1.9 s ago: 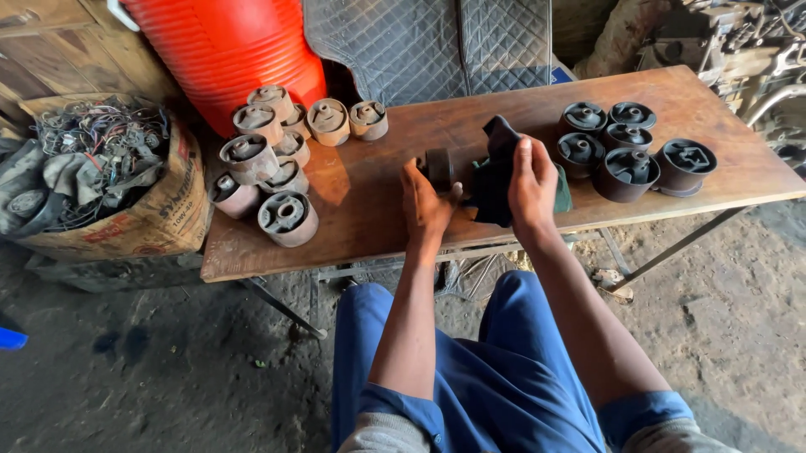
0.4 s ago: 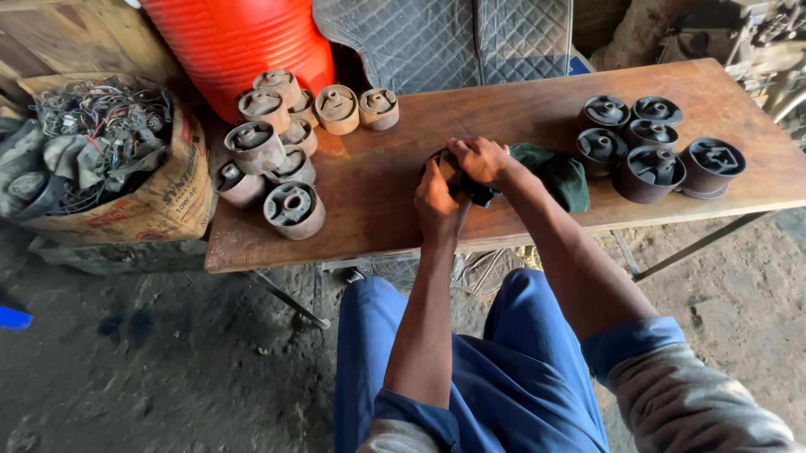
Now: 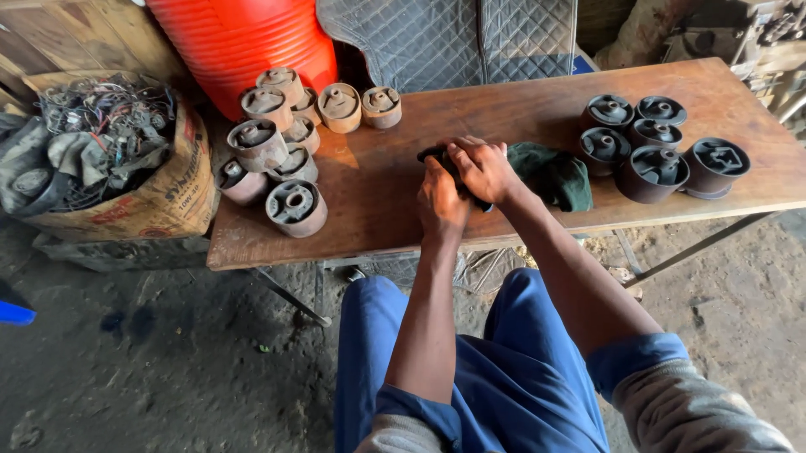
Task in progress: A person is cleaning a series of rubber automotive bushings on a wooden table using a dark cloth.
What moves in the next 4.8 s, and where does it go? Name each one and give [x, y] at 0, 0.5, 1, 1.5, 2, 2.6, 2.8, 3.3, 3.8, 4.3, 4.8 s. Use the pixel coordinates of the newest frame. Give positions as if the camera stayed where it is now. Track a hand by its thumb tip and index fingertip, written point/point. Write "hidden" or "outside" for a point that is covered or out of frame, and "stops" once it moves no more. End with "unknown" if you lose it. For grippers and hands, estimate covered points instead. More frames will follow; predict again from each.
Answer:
dark navy cloth: [466, 186] [459, 151] [460, 156] [469, 188] [473, 189] [448, 161] [450, 163] [456, 169] [479, 185] [469, 179] [455, 177]
left hand: [464, 187]/[443, 164] [459, 180]/[447, 173] [450, 171]/[446, 163] [464, 177]/[445, 160] [468, 186]/[439, 159] [458, 174]/[444, 165] [458, 180]/[450, 173] [454, 179]/[446, 155] [466, 192]/[436, 154] [464, 191]/[436, 154] [454, 171]/[447, 170]
right hand: [447, 144]/[451, 161] [449, 173]/[442, 172] [448, 180]/[440, 167] [445, 146]/[449, 155] [449, 138]/[449, 160] [447, 167]/[445, 159] [453, 184]/[441, 169] [463, 174]/[452, 152] [462, 144]/[457, 150] [467, 143]/[457, 136] [468, 196]/[454, 184]

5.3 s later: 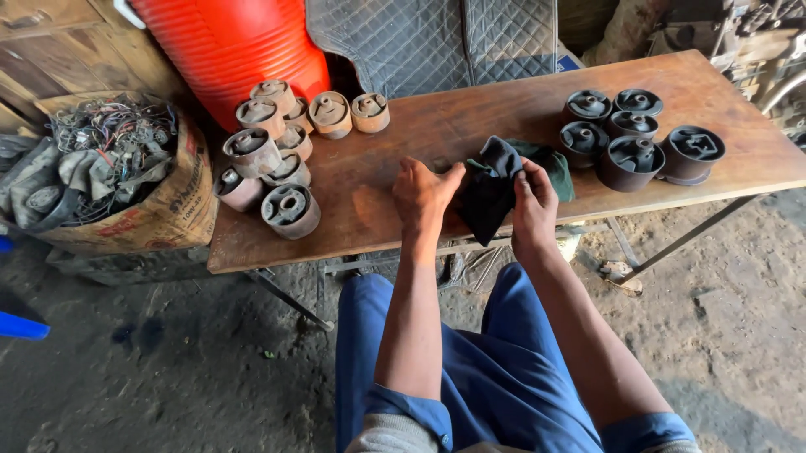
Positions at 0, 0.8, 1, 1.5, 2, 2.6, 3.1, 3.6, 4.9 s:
dark navy cloth: [490, 186] [440, 159] [436, 158] [455, 175] [460, 170] [432, 152] [438, 159] [461, 172] [445, 158]
left hand: [455, 166]/[421, 170] [449, 181]/[432, 157] [441, 176]/[433, 162] [453, 183]/[429, 160] [455, 177]/[426, 154] [448, 178]/[429, 158] [452, 180]/[427, 158] [453, 170]/[424, 151] [438, 173]/[424, 162]
right hand: [521, 169]/[518, 157] [439, 177]/[435, 163] [436, 173]/[436, 163] [433, 148]/[432, 146] [436, 134]/[437, 141] [431, 154]/[429, 149] [432, 146]/[427, 143] [431, 136]/[433, 144] [442, 176]/[433, 169]

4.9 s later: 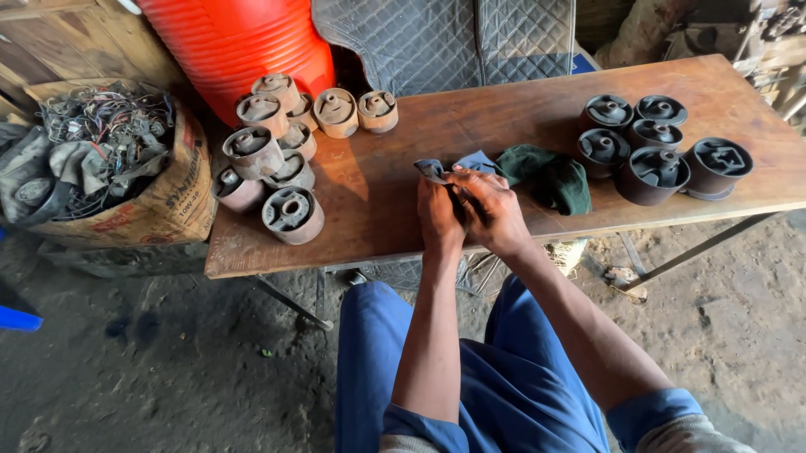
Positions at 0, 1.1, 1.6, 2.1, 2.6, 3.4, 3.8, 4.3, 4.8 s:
round metal and rubber bushing: [453, 195] [455, 178] [452, 174] [450, 169] [451, 171] [452, 182] [449, 171] stops
dark navy cloth: [461, 170] [471, 180] [464, 165] [482, 200] [474, 192] [465, 194] [472, 186] [485, 198] [479, 205]
left hand: [449, 181]/[435, 168] [456, 169]/[441, 161] [458, 167]/[448, 172] [465, 180]/[443, 167] [458, 184]/[440, 162] [453, 175]/[444, 161] [461, 185]/[439, 162] [468, 177]/[442, 163] [465, 174]/[445, 162]
right hand: [457, 188]/[447, 181] [467, 167]/[456, 152] [455, 185]/[449, 164] [463, 140]/[455, 150] [472, 153]/[452, 153] [477, 175]/[453, 171] [471, 141]/[457, 151] [454, 132]/[455, 158] [453, 146]/[462, 172]

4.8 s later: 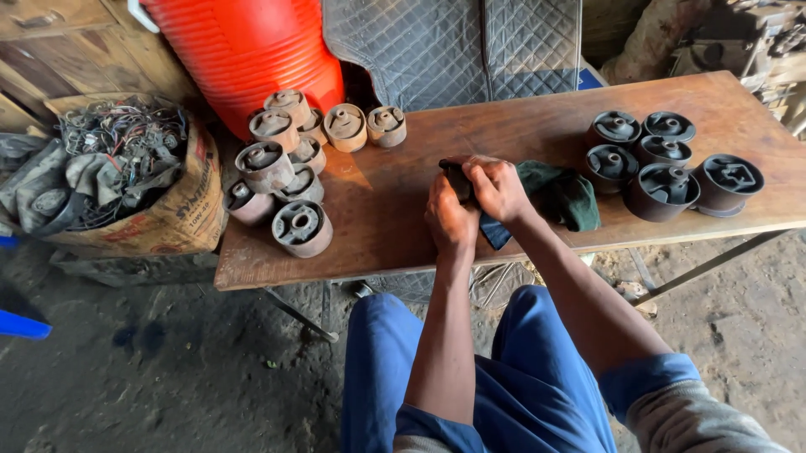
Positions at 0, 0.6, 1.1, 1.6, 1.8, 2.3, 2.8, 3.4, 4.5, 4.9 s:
round metal and rubber bushing: [458, 184] [460, 182] [458, 185] [459, 192] [457, 193] [454, 193] [451, 196] [452, 190] [470, 198] [467, 199]
dark navy cloth: [489, 220] [486, 198] [501, 198] [486, 206] [482, 203] [483, 214] [503, 207] [472, 211] [479, 220] [476, 227]
left hand: [474, 188]/[454, 176] [455, 190]/[448, 176] [475, 186]/[446, 172] [468, 185]/[456, 193] [466, 190]/[455, 191] [462, 205]/[453, 187] [439, 175]/[443, 179] [441, 161]/[437, 168] [461, 164]/[467, 171] [462, 167]/[463, 175]
right hand: [463, 161]/[472, 187] [472, 219]/[460, 206] [522, 186]/[527, 166] [473, 186]/[473, 176] [463, 192]/[465, 187] [457, 166]/[458, 174] [523, 163]/[516, 165] [463, 193]/[466, 184] [483, 204]/[484, 209] [474, 193]/[471, 186]

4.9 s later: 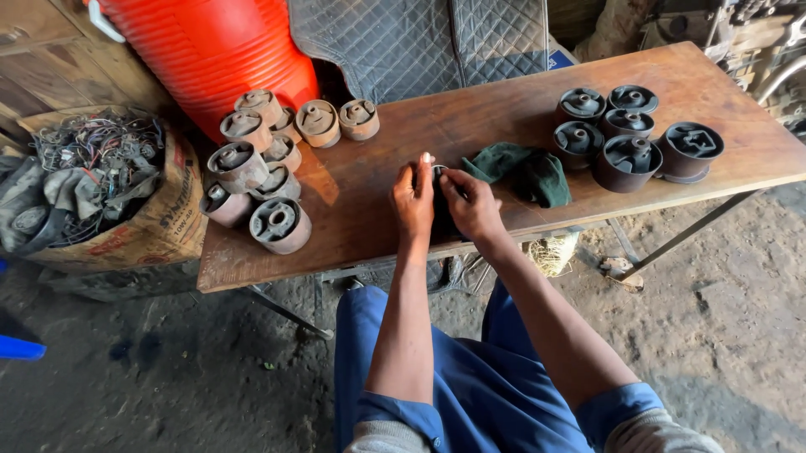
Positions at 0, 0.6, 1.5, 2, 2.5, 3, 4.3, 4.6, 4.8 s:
left hand: [429, 153]/[432, 161] [433, 155]/[437, 163] [414, 150]/[436, 156] [416, 145]/[435, 155] [421, 145]/[439, 156] [405, 149]/[423, 155] [408, 161]/[436, 166] [413, 160]/[440, 166] [415, 158]/[440, 165]
right hand: [443, 177]/[441, 171] [462, 204]/[460, 203] [451, 187]/[445, 174] [451, 206]/[452, 195] [454, 208]/[452, 199] [438, 210]/[436, 206] [436, 226]/[437, 206] [435, 207]/[434, 198] [433, 193]/[433, 185]

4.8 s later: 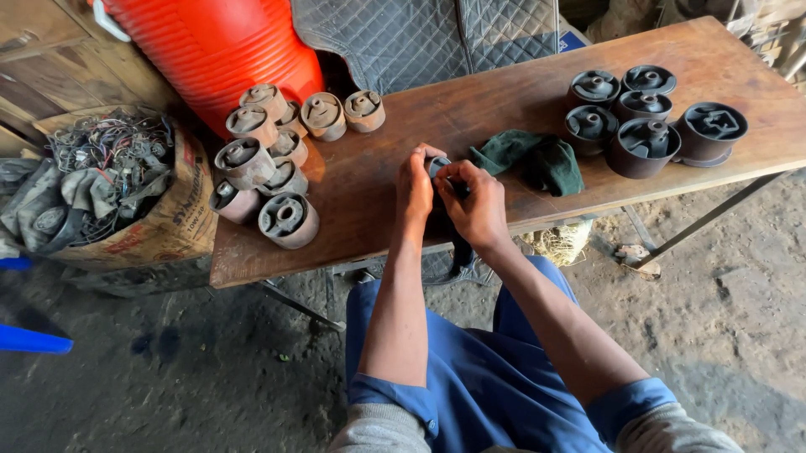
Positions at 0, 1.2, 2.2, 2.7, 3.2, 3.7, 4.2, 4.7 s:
round metal and rubber bushing: [437, 171] [436, 174] [454, 193] [450, 193] [453, 185] stops
dark navy cloth: [455, 218] [445, 226] [469, 226] [465, 227] [482, 220] [468, 209] stops
left hand: [420, 150]/[446, 155] [413, 144]/[442, 155] [460, 156]/[443, 160] [434, 137]/[463, 153] [457, 118]/[442, 157] [451, 116]/[440, 158] [449, 118]/[440, 158] [452, 115]/[447, 156]
right hand: [439, 184]/[439, 177] [440, 199]/[430, 190] [479, 196]/[476, 183] [468, 198]/[468, 178] [486, 187]/[481, 172] [463, 183]/[458, 166] [457, 164]/[454, 157] [471, 172]/[461, 166]

